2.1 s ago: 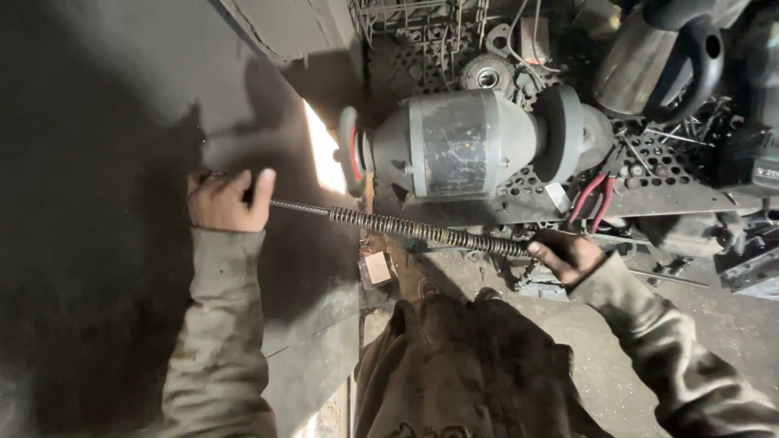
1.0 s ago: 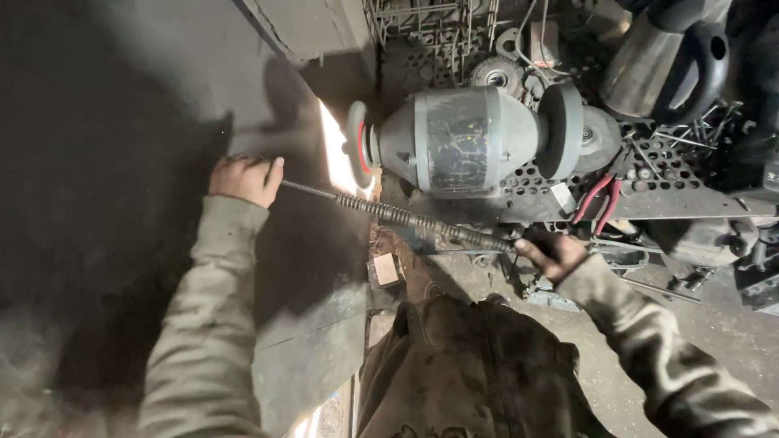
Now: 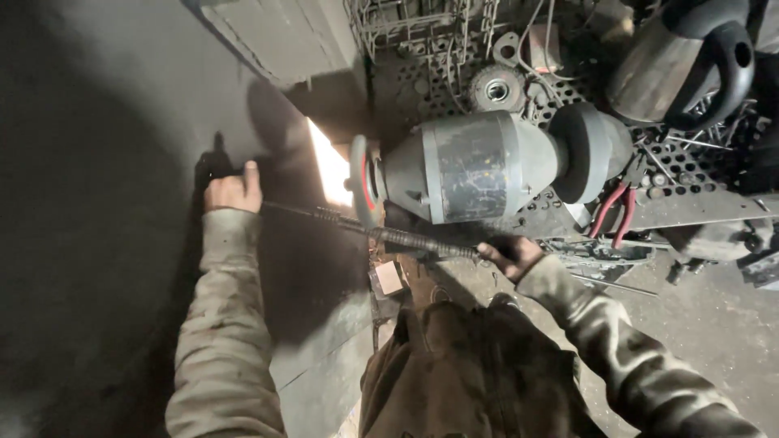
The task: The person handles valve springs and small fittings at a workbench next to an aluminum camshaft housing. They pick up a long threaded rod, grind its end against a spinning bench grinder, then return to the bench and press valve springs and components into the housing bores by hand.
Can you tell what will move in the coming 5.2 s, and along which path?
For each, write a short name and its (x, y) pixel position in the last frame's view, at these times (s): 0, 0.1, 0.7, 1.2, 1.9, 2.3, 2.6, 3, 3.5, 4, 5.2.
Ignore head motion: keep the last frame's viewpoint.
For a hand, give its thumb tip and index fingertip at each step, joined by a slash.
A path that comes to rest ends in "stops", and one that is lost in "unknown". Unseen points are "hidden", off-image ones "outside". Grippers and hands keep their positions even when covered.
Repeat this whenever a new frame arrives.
long threaded metal rod: (408, 238) (406, 236) (413, 250) (422, 243) (408, 231) (413, 236) (418, 237) (409, 240) (425, 250) (404, 244) (415, 321)
stack of coiled valve springs: (399, 236) (398, 235) (394, 246) (401, 238) (375, 222) (387, 234) (380, 230) (369, 232) (397, 240) (365, 235) (443, 337)
left hand: (251, 164)/(246, 192) (256, 165)/(247, 187) (257, 169)/(244, 191) (278, 173)/(261, 190) (266, 156)/(253, 167) (279, 191)/(272, 208) (275, 173)/(265, 193) (265, 174)/(255, 197) (305, 182)/(295, 199) (258, 170)/(246, 194) (543, 381)/(547, 352)
right hand: (478, 246)/(484, 252) (480, 247)/(487, 251) (481, 250)/(486, 263) (476, 267)/(486, 259) (451, 245)/(453, 228) (458, 276)/(471, 253) (440, 251)/(454, 246) (434, 248)/(441, 238) (465, 262)/(480, 261) (439, 258)/(450, 250) outside/(565, 433)

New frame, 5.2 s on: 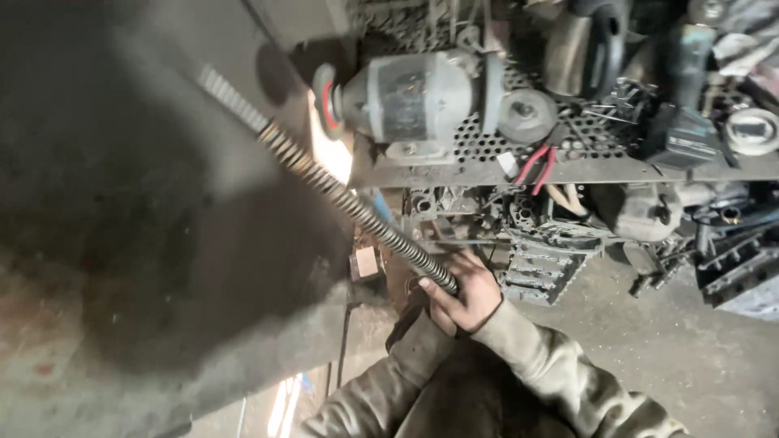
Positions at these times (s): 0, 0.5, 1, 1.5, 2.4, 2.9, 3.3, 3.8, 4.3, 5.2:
long threaded metal rod: (341, 195) (358, 188) (324, 160) (319, 153) (333, 162) (328, 162) (323, 152) (325, 154) (333, 159) (366, 173)
stack of coiled valve springs: (363, 213) (456, 222) (394, 184) (381, 176) (386, 181) (377, 183) (362, 168) (364, 169) (348, 167) (351, 168)
left hand: (452, 283)/(461, 267) (230, 149)/(227, 132) (230, 100)/(215, 115) (247, 97)/(232, 113) (270, 108)/(254, 123) (258, 99)/(242, 119) (250, 89)/(236, 108) (255, 94)/(241, 114) (257, 85)/(242, 102) (286, 101)/(281, 112)
right hand: (427, 287)/(433, 266) (524, 259)/(530, 248) (451, 216)/(456, 213) (431, 208)/(435, 200) (438, 211)/(440, 201) (430, 210)/(432, 199) (413, 197)/(420, 189) (412, 196)/(417, 187) (403, 202)/(408, 191) (418, 220)/(426, 208)

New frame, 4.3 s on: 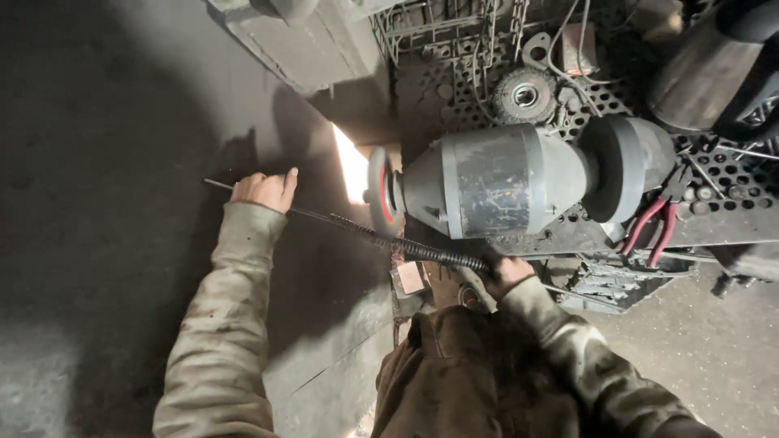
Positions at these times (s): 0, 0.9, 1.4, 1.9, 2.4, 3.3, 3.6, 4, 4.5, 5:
long threaded metal rod: (396, 241) (435, 249) (447, 249) (440, 244) (438, 246) (430, 239) (466, 248) (465, 239) (656, 346) outside
stack of coiled valve springs: (414, 248) (416, 244) (409, 237) (402, 235) (399, 236) (391, 230) (435, 244) (426, 236) (531, 333) outside
left hand: (295, 173)/(279, 191) (334, 189)/(327, 195) (309, 176)/(309, 166) (315, 155)/(308, 137) (295, 182)/(294, 172) (295, 185)/(293, 197) (337, 209)/(335, 203) (323, 216)/(328, 223) (453, 341)/(436, 312) outside
right hand: (481, 274)/(483, 257) (497, 285)/(504, 270) (488, 273)/(492, 258) (501, 240)/(503, 224) (470, 264)/(472, 249) (462, 251)/(470, 245) (502, 259)/(505, 247) (513, 246)/(523, 240) (620, 344)/(617, 326) outside

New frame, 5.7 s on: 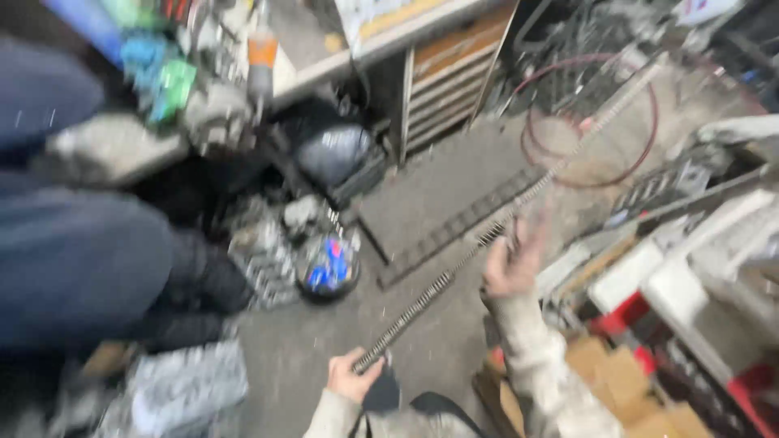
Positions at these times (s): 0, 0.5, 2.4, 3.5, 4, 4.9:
long threaded metal rod: (505, 227) (600, 14) hidden outside outside outside
stack of coiled valve springs: (411, 314) (525, 67) outside outside stops
left hand: (378, 371)/(362, 365) (482, 133)/(472, 134) outside outside outside outside
right hand: (490, 257)/(534, 222) outside unknown

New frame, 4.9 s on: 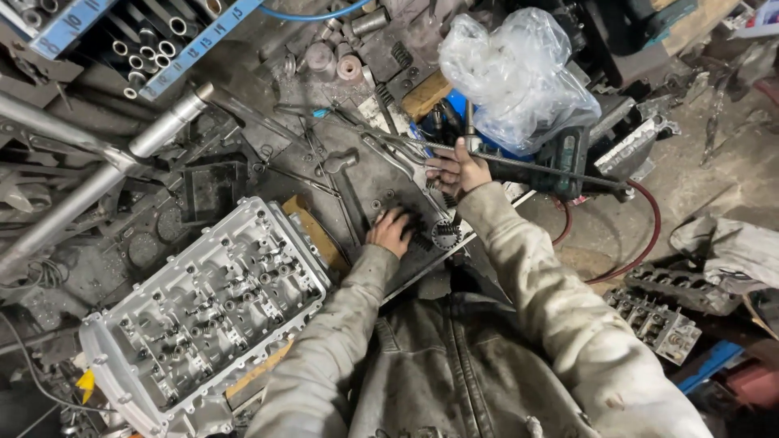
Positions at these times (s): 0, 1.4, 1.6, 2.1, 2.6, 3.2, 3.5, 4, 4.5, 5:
long threaded metal rod: (499, 159) (443, 179) stops
steel valve spring: hidden (376, 261) (372, 272) (262, 312) (251, 262) (257, 261) (257, 261) hidden hidden hidden
steel valve spring: hidden (422, 233) (401, 256) (298, 275) hidden hidden hidden hidden hidden hidden
steel valve spring: hidden hidden hidden hidden hidden (392, 249) (372, 281) (204, 292) hidden hidden
steel valve spring: hidden hidden hidden hidden hidden (422, 236) (426, 246) (240, 282) hidden hidden
left hand: (411, 231)/(411, 215) (380, 268)/(375, 254) (379, 279)/(364, 266) (275, 312)/(256, 302) (252, 275)/(244, 257) (396, 261)/(397, 252) (375, 279)/(364, 266) (215, 296)/(207, 291) (244, 301)/(238, 293) (400, 250)/(400, 227)
right hand: (460, 142)/(439, 155) (410, 241)/(414, 225) (399, 264)/(399, 255) (290, 280)/(286, 272) (293, 259)/(287, 249) (431, 260)/(412, 231) (428, 256)/(425, 229) (237, 295)/(229, 274) (263, 285)/(260, 266) (449, 245)/(448, 225)

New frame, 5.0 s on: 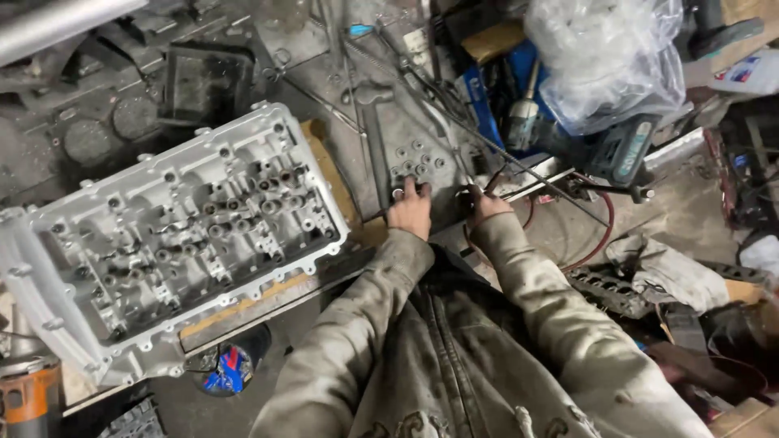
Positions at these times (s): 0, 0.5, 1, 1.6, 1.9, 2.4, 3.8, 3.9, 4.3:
pair of steel valve springs: (411, 189) (476, 163) (402, 201) (98, 291) (82, 278) (103, 260) hidden hidden hidden
pair of steel valve springs: (466, 201) (496, 211) (446, 199) (184, 238) (162, 241) (156, 233) hidden hidden hidden
left hand: (420, 208)/(424, 183) (480, 174)/(469, 153) (415, 196)/(408, 189) (108, 281)/(97, 272) (89, 272)/(82, 263) (107, 268)/(96, 253) (372, 225)/(371, 210) (403, 200)/(408, 184) (405, 173)/(405, 171)
right hand: (470, 212)/(473, 191) (488, 209)/(484, 207) (440, 203)/(436, 196) (168, 245)/(168, 223) (152, 252)/(145, 222) (156, 248)/(143, 219) (448, 174)/(451, 154) (453, 168)/(449, 148) (443, 158)/(441, 147)

